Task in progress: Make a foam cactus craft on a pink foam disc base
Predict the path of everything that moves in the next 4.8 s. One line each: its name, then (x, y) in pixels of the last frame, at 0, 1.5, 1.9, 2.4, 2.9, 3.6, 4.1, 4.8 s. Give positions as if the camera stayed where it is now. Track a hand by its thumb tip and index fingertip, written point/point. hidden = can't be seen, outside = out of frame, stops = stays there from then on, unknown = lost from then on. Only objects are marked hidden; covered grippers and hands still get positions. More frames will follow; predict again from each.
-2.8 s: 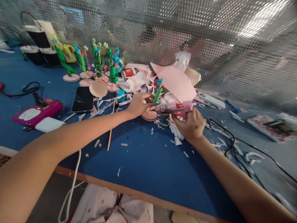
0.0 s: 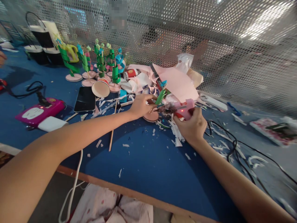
right hand: (174, 115)/(185, 112) (174, 115)/(187, 116) (173, 116)/(186, 117) (173, 116)/(185, 117) (176, 117)/(188, 118) (174, 115)/(187, 116) stops

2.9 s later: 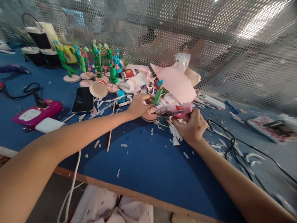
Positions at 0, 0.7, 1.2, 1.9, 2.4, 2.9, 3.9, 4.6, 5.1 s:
pink hot glue gun: (178, 110) (180, 110) (176, 111) (177, 110) (177, 110) (173, 112) (163, 111) (168, 111) (177, 110)
right hand: (174, 116)/(186, 117) (172, 115)/(185, 115) (173, 116)/(183, 117) (174, 114)/(184, 116) (174, 116)/(185, 117) (170, 115)/(181, 118) (168, 115)/(168, 114) (171, 116)/(174, 118) (176, 114)/(183, 119)

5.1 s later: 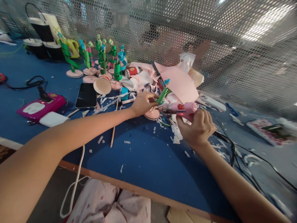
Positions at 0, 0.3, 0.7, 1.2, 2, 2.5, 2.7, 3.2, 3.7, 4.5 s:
pink hot glue gun: (180, 109) (181, 109) (191, 107) (188, 108) (196, 107) (228, 100) (228, 104) (227, 113) (226, 119) (273, 133)
right hand: (179, 113)/(186, 118) (177, 114)/(187, 117) (178, 113)/(191, 114) (178, 114)/(189, 115) (178, 112)/(190, 114) (202, 106)/(215, 105) (209, 109)/(220, 109) unknown

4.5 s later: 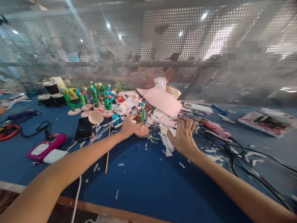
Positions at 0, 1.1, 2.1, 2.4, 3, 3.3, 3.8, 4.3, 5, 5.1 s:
white paper piece: hidden hidden hidden hidden hidden (162, 122) (157, 131) (154, 132) (169, 115) (161, 119)
right hand: (169, 129)/(172, 121) (173, 119)/(174, 116) unknown

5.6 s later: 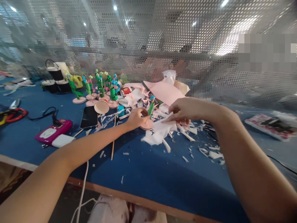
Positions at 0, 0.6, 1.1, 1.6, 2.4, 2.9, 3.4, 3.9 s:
white paper piece: (162, 127) (174, 102) (163, 109) (173, 100) (183, 88) (179, 89) (177, 95) (175, 94)
right hand: (165, 119)/(178, 120) (175, 98)/(177, 101) (165, 112)/(169, 112) (169, 106)/(178, 105) (174, 95)/(171, 94) (170, 96)/(176, 98) (171, 102)/(175, 99) (173, 99)/(180, 106)

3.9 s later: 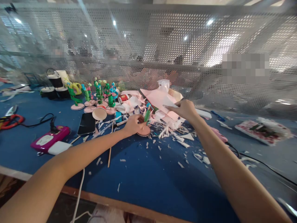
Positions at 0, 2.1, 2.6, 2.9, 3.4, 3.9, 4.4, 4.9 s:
white paper piece: (169, 102) (163, 116) (171, 117) (161, 117) (153, 137) (158, 132) (157, 128) (151, 141)
right hand: (167, 106)/(174, 113) (165, 115)/(173, 119) (164, 114)/(170, 118) (163, 118)/(163, 118) (155, 136)/(166, 132) (156, 132)/(167, 130) (156, 129)/(169, 131) (155, 132)/(168, 133)

